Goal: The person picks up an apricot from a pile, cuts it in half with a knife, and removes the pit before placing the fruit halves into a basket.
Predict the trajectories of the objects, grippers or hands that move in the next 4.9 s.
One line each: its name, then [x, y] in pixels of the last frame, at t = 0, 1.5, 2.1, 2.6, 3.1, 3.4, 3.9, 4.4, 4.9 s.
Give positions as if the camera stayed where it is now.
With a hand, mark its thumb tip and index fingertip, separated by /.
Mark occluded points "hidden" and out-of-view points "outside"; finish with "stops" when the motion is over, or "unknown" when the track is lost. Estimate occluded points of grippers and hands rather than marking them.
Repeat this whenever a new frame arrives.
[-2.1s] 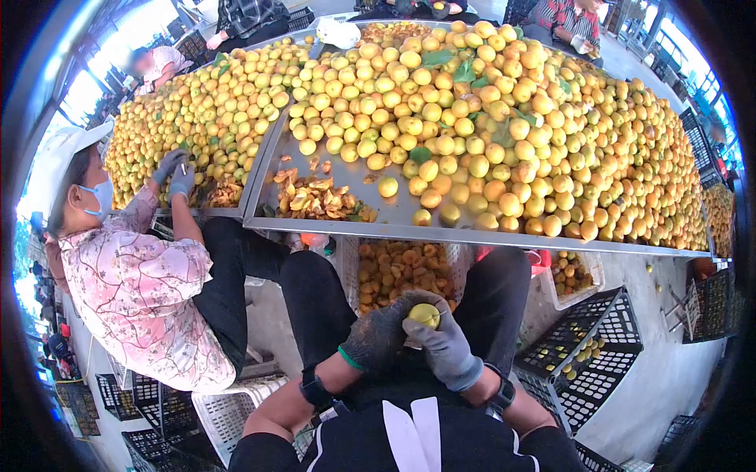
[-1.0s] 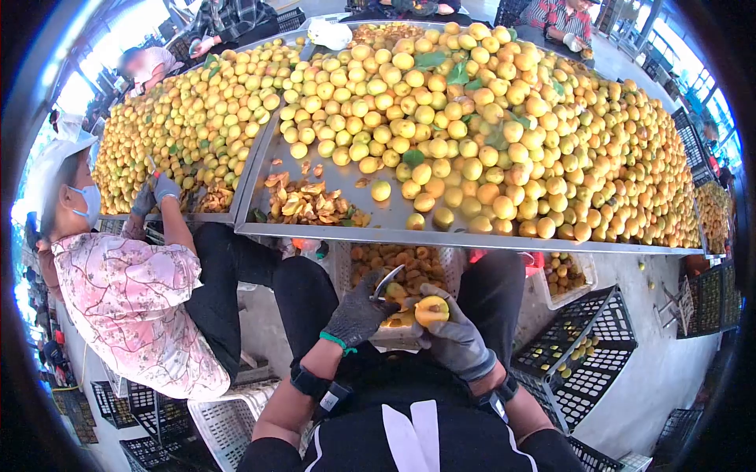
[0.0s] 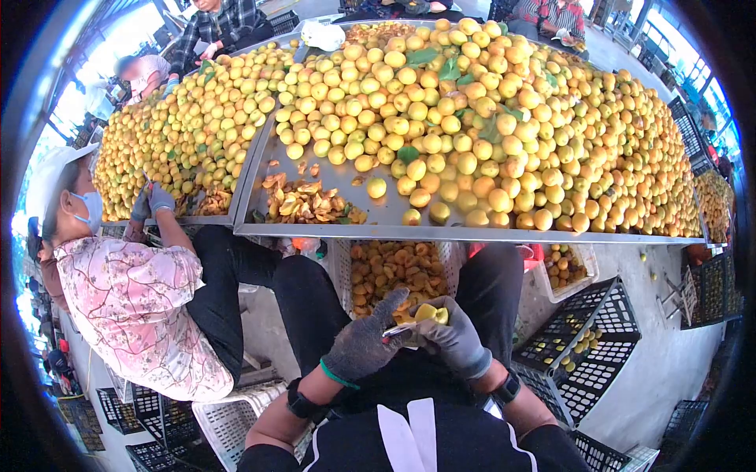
curved knife with red handle: [396, 330] [408, 331] [379, 301] [389, 320] [393, 329] [385, 315] [375, 297] [341, 288] [327, 292]
yellow apricot: [430, 315] [418, 321] [431, 305] [433, 307] [442, 321] [423, 338] [419, 336] [415, 334] [405, 340]
left hand: [407, 336]/[399, 291] [405, 332]/[407, 289] [394, 315]/[393, 289] [403, 336]/[403, 320] [407, 347]/[406, 324] [410, 332]/[409, 311] [399, 313]/[408, 287] [384, 286]/[383, 272] [362, 279]/[363, 273]
right hand: [418, 326]/[420, 304] [409, 334]/[411, 300] [437, 301]/[424, 286] [451, 291]/[435, 286] [432, 345]/[437, 299] [432, 352]/[414, 316] [397, 364]/[380, 356] [403, 349]/[399, 328] [396, 349]/[393, 327]

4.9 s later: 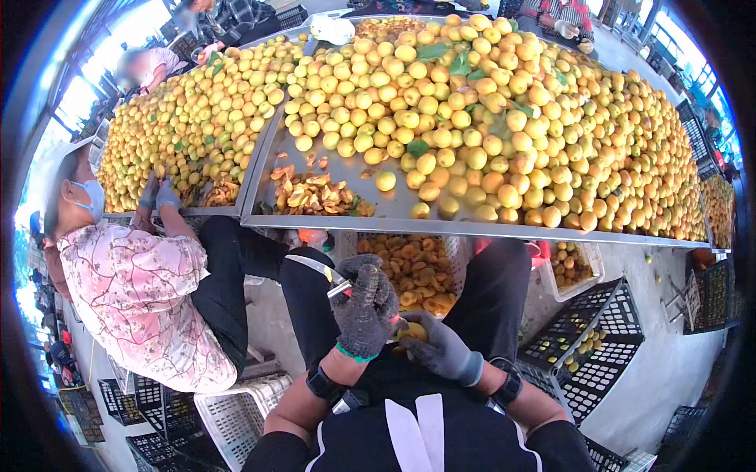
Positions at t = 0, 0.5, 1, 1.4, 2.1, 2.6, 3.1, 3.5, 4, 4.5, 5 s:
curved knife with red handle: [337, 283] [333, 286] [349, 279] [346, 275] [356, 278] [352, 271] [299, 283] [358, 291] [418, 297] [414, 309] [418, 307]
yellow apricot: [412, 334] [412, 333] [410, 345] [407, 347] [408, 341] [412, 326] [423, 321] [448, 304] [467, 293] [449, 304] [442, 301]
left hand: [372, 271]/[373, 265] [369, 274]/[366, 264] [386, 273]/[386, 269] [379, 271]/[383, 270] [391, 278]/[394, 273] [392, 266]/[389, 260] [325, 267]/[324, 259] [412, 305]/[412, 291] [423, 325]/[409, 301] [411, 332]/[400, 308] [402, 327]/[404, 306]
right hand: [403, 343]/[400, 321] [403, 340]/[400, 321] [402, 345]/[398, 330] [398, 354]/[395, 336] [398, 351]/[398, 325] [408, 332]/[403, 311] [417, 325]/[416, 307] [423, 311]/[427, 288] [480, 303]/[453, 273] [433, 322]/[436, 282] [425, 314]/[440, 284]

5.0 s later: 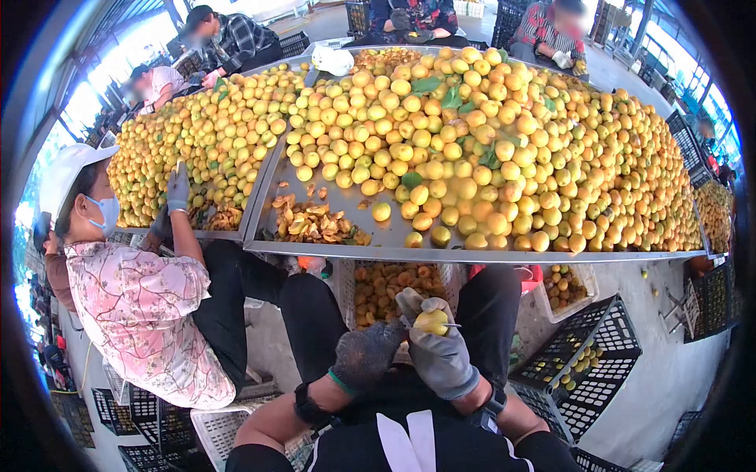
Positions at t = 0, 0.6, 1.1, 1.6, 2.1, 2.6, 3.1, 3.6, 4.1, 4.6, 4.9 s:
curved knife with red handle: [410, 329] [416, 337] [409, 334] [407, 339] [412, 341] [407, 335] [388, 312] [385, 310] [384, 308] [392, 316] [399, 326]
yellow apricot: [431, 322] [439, 321] [431, 322] [438, 324] [431, 319] [425, 322] [429, 304] [416, 295] [430, 297] [433, 320] [428, 323]
left hand: [395, 347]/[397, 328] [414, 349]/[410, 328] [408, 352]/[401, 325] [411, 352]/[402, 326] [418, 356]/[414, 333] [414, 353]/[405, 341] [398, 332]/[385, 321] [392, 327]/[378, 311] [391, 325]/[376, 307] [392, 329]/[379, 315] [391, 338]/[385, 323]
right hand: [415, 334]/[428, 307] [420, 327]/[423, 306] [415, 337]/[420, 305] [415, 327]/[422, 314] [413, 327]/[419, 310] [422, 335]/[417, 300] [425, 312]/[427, 291] [420, 302]/[421, 281] [438, 297]/[425, 277] [441, 324]/[427, 299] [429, 330]/[423, 305]

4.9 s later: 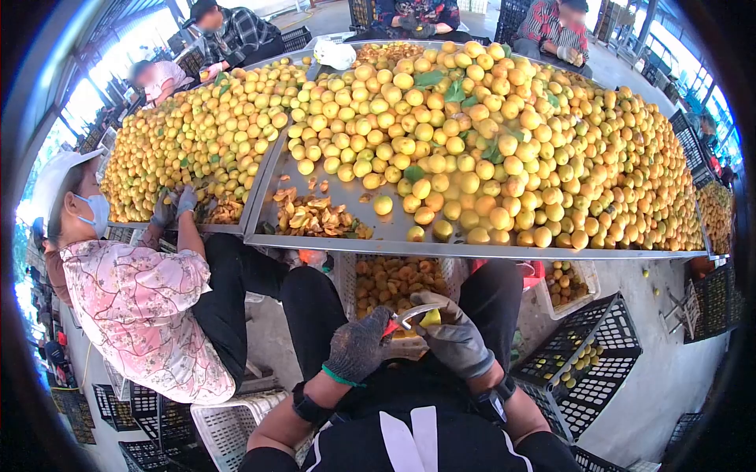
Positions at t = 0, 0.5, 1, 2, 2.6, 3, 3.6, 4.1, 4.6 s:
curved knife with red handle: [400, 320] [402, 324] [408, 333] [420, 327] [399, 306] [330, 260] [292, 205] [285, 199] [282, 201]
yellow apricot: [430, 317] [435, 323] [433, 324] [436, 318] [418, 300] [401, 269] [362, 217] [355, 231] hidden
left hand: [392, 332]/[386, 317] [382, 334]/[385, 317] [392, 348]/[392, 328] [412, 344]/[410, 321] [399, 326]/[391, 312] [354, 284]/[346, 278] [311, 220]/[310, 217] [307, 210]/[303, 206] [306, 211]/[299, 209]
right hand: [431, 324]/[424, 299] [423, 334]/[417, 313] [422, 338]/[419, 314] [432, 310]/[422, 306] [419, 319]/[408, 287] [398, 258]/[387, 256] [360, 222]/[353, 215] [351, 219]/[349, 212] [343, 194]/[338, 192]

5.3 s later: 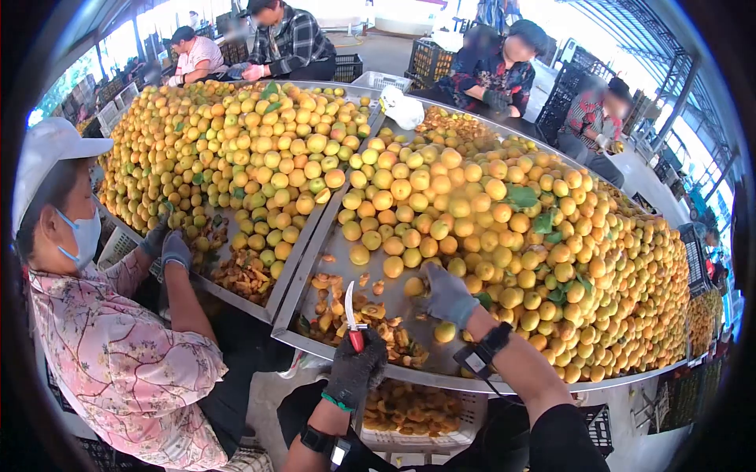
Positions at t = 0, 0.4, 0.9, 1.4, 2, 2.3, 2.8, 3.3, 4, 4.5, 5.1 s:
curved knife with red handle: [352, 324] [407, 363] [469, 437] [494, 446] [509, 456] [503, 456] [496, 462] [487, 461] [488, 468] outside [472, 471]
yellow apricot: [431, 268] [474, 411] outside [504, 466] [504, 467] [512, 464] [508, 469] [511, 468] [510, 470] outside outside
left hand: [382, 344]/[375, 341] [435, 388]/[431, 379] [494, 455]/[494, 433] [493, 461]/[489, 451] outside/[495, 459] outside/[485, 459] outside/[479, 468] outside/[470, 468] outside outside/[473, 471] outside/[469, 464]
right hand: [426, 298]/[424, 277] [476, 412]/[461, 396] outside/[460, 471] [515, 463]/[502, 451] [515, 463]/[505, 451] [526, 464]/[513, 447] [520, 469]/[510, 455] [523, 471]/[513, 455] outside/[511, 458] outside/[503, 467] outside/[498, 471]

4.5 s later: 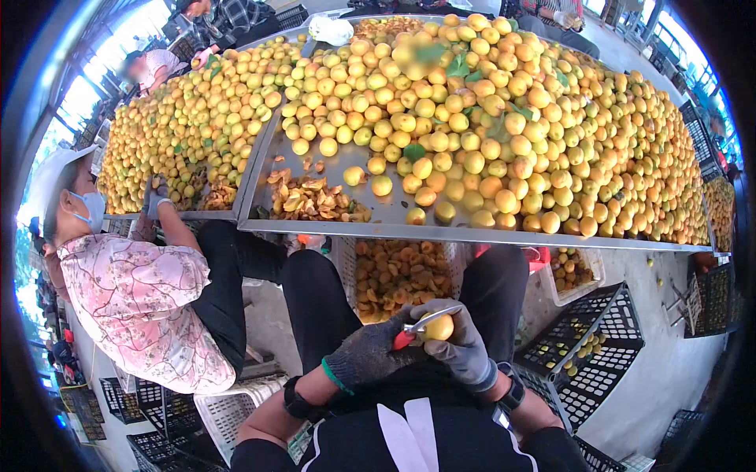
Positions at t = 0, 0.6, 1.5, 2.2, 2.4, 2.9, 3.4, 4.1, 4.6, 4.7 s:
curved knife with red handle: [413, 329] [417, 329] [403, 324] [382, 301] [401, 321] [405, 340] [403, 345] [409, 337] [413, 331] [408, 327]
yellow apricot: [436, 326] [437, 334] [418, 324] [467, 300] [454, 313] [441, 330] [438, 337] [434, 324] [430, 320] [425, 317]
left hand: [421, 352]/[411, 324] [414, 355]/[414, 320] [413, 334]/[411, 300] [395, 324]/[379, 299] [404, 337]/[390, 315] [402, 351]/[391, 334] [400, 354]/[397, 333] [399, 349]/[398, 325] [408, 352]/[404, 334] [406, 348]/[401, 328]
right hand: [428, 346]/[430, 309] [419, 355]/[427, 318] [404, 345]/[411, 310] [459, 309]/[463, 281] [455, 328]/[456, 292] [426, 353]/[429, 318] [424, 357]/[429, 324] [416, 339]/[420, 308] [435, 327]/[427, 294] [429, 327]/[425, 295]

